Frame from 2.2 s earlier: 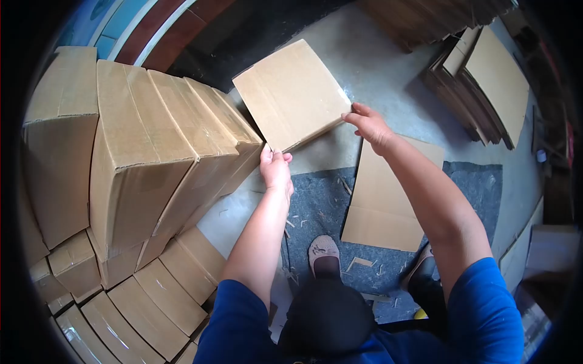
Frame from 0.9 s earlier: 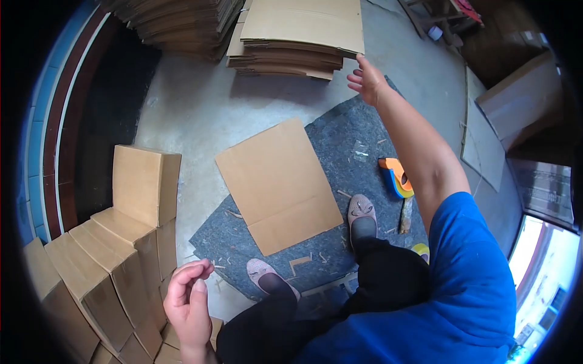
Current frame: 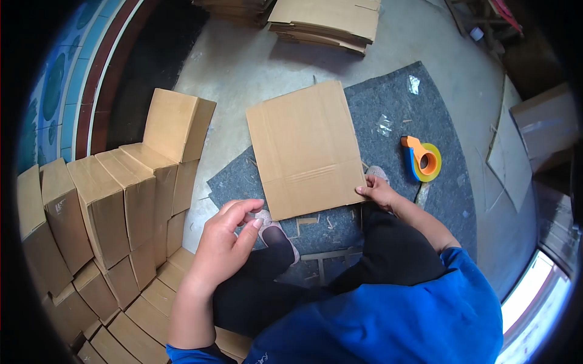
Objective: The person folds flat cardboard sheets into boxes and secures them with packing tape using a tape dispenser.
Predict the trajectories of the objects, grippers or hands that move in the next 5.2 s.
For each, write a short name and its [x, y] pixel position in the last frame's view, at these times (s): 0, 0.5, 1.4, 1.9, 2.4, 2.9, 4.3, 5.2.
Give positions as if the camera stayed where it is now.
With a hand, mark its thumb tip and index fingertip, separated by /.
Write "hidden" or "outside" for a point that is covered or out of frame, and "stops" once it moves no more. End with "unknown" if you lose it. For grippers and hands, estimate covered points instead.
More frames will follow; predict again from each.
foldable cardboard carton: [305, 150] [304, 147] [312, 178] [320, 173] [306, 174] [307, 170] [327, 160] [328, 175]
left hand: [257, 223]/[261, 205] [287, 197]/[270, 188] [334, 253]/[306, 212] [336, 239]/[324, 217] [301, 238]/[307, 227] [261, 204]/[261, 199] [361, 247]/[346, 239] [361, 152]/[368, 117]
right hand: [355, 189]/[353, 180] [355, 203]/[361, 177] [370, 220]/[365, 181] [306, 225]/[334, 205] [293, 222]/[310, 194] [349, 251]/[354, 221] [371, 235]/[381, 201] [350, 245]/[355, 240]

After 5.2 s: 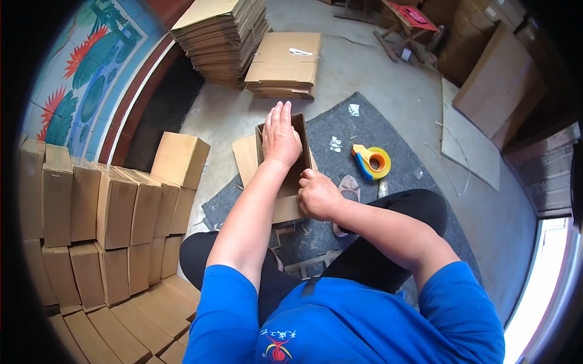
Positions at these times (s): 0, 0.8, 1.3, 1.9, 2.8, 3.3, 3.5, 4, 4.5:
foldable cardboard carton: [288, 171] [285, 167] [277, 171] [273, 167] [278, 168] [281, 169] [279, 166] [284, 152] [276, 148]
blue and orange tape dispenser: [372, 162] [372, 162] [372, 162] [372, 162] [372, 162] [372, 162] [372, 162] [372, 162] [367, 151]
left hand: [290, 127]/[287, 104] [262, 168]/[251, 143] [265, 177]/[251, 156] [285, 159]/[265, 144] [283, 168]/[271, 146] [276, 171]/[275, 147] [273, 173]/[271, 149] [276, 175]/[273, 145] [277, 174]/[270, 144]
right hand: [303, 201]/[307, 199] [304, 198]/[306, 193] [308, 185]/[308, 160] [296, 205]/[295, 159] [275, 146]/[273, 123] [277, 143]/[278, 119] [274, 143]/[276, 120] [311, 129]/[321, 118] [364, 168]/[372, 164]

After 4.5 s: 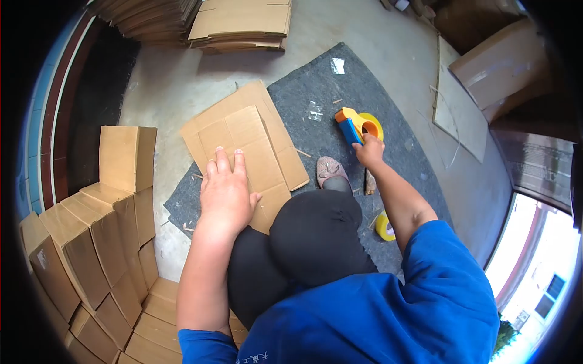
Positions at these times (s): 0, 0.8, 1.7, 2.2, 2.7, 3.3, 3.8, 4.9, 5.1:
foldable cardboard carton: [246, 164] [219, 184] [219, 184] [234, 174] [232, 175] [237, 164] [237, 162] [243, 165] [244, 166]
blue and orange tape dispenser: [359, 127] [313, 196] [238, 140] [254, 125] [261, 116] [267, 109] [269, 108] [289, 114] [287, 111]
left hand: [252, 194]/[235, 151] [254, 207]/[272, 182] [184, 143]/[187, 151] [197, 140]/[182, 135] [237, 87]/[249, 92] [247, 97]/[258, 101] [248, 104]/[259, 106] [183, 77]/[194, 69] [236, 145]/[236, 114]
right hand: [353, 146]/[362, 140] [362, 221]/[349, 182] [274, 107]/[305, 106] [281, 104]/[301, 106] [280, 103]/[303, 105] [280, 100]/[302, 102] [277, 100]/[300, 103] [278, 131]/[293, 125] [277, 129]/[277, 105]

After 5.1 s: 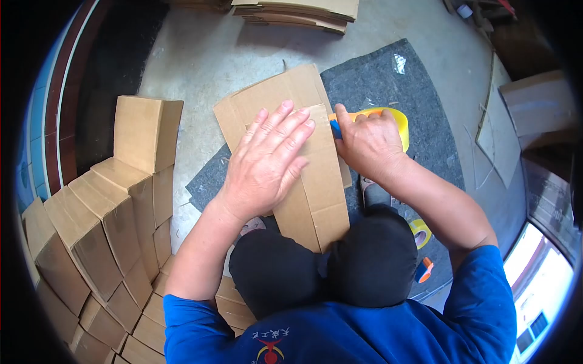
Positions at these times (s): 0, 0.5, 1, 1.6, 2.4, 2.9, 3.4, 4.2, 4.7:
foldable cardboard carton: [301, 177] [303, 183] [324, 355] [324, 355] [324, 355] [324, 355] [331, 330] [337, 251] [328, 225]
blue and orange tape dispenser: [369, 128] [385, 159] [432, 309] [391, 323] [393, 239] [386, 228] [387, 229] [412, 220] [385, 217]
left hand: [303, 161]/[308, 122] [323, 184]/[313, 132] [365, 339]/[391, 297] [312, 352]/[334, 344] [268, 233]/[266, 230] [283, 226]/[284, 219] [350, 262]/[341, 242] [364, 245]/[335, 216] [336, 247]/[331, 217]
right hand: [343, 137]/[347, 108] [376, 163]/[389, 158] [454, 334]/[465, 277] [418, 342]/[419, 304] [403, 248]/[412, 225] [396, 233]/[402, 214] [396, 234]/[402, 214] [414, 223]/[426, 206] [360, 225]/[353, 198]

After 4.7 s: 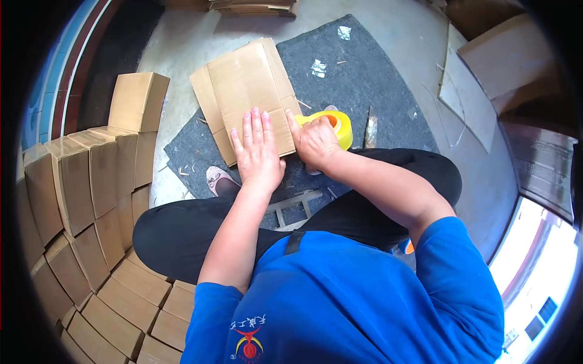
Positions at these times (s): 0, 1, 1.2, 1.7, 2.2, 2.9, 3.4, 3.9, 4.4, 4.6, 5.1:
foldable cardboard carton: [251, 100] [248, 105] [242, 112] [246, 119] [226, 131] [226, 131] [226, 131] [247, 125] [245, 128] [243, 130] [242, 124]
blue and orange tape dispenser: [326, 129] [325, 144] [344, 118] [333, 115] [241, 138] [220, 155] [224, 118] [213, 128] [224, 127] [230, 123] [339, 83]
left hand: [279, 159]/[264, 113] [201, 79]/[187, 81] [185, 112]/[185, 123] [186, 131]/[190, 137] [170, 138]/[205, 137] [196, 145]/[204, 143] [171, 138]/[175, 141] [197, 134]/[198, 137] [201, 128]/[200, 131] [193, 132]/[198, 132] [192, 133]/[203, 134]
right hand: [302, 138]/[291, 111] [304, 147]/[311, 138] [310, 119]/[311, 105] [322, 109]/[339, 101] [240, 149]/[272, 111] [210, 163]/[237, 131] [203, 119]/[230, 95] [196, 131]/[219, 108] [205, 131]/[229, 105] [206, 131]/[232, 102] [334, 82]/[346, 72]

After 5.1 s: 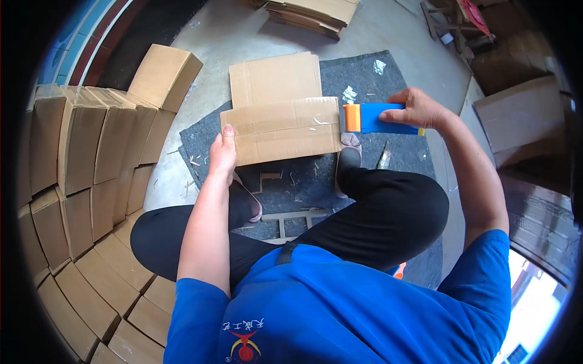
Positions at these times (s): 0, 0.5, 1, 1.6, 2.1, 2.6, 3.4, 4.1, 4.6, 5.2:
foldable cardboard carton: [281, 131] [284, 127] [298, 123] [300, 124] [304, 123] [308, 121] [333, 113] [292, 122] [282, 130] [274, 74]
blue and orange tape dispenser: [383, 118] [384, 121] [387, 120] [395, 119] [387, 120] [380, 120] [384, 119] [377, 130] stops
left hand: [227, 125]/[235, 130] [231, 126]/[213, 117] [359, 134]/[354, 94] [345, 131]/[338, 104] [346, 118]/[340, 107] [343, 113]/[341, 104] [335, 111]/[342, 102] [331, 106]/[338, 98] [240, 120]/[209, 110] [240, 125]/[228, 91]
right hand: [380, 118]/[388, 110] [384, 117]/[390, 111] [391, 116]/[393, 111] [401, 112]/[403, 108] [391, 115]/[396, 111] [384, 115]/[393, 113] [379, 126]/[380, 115] [349, 91]/[346, 83] [324, 100]/[321, 93] [353, 59]/[336, 63]

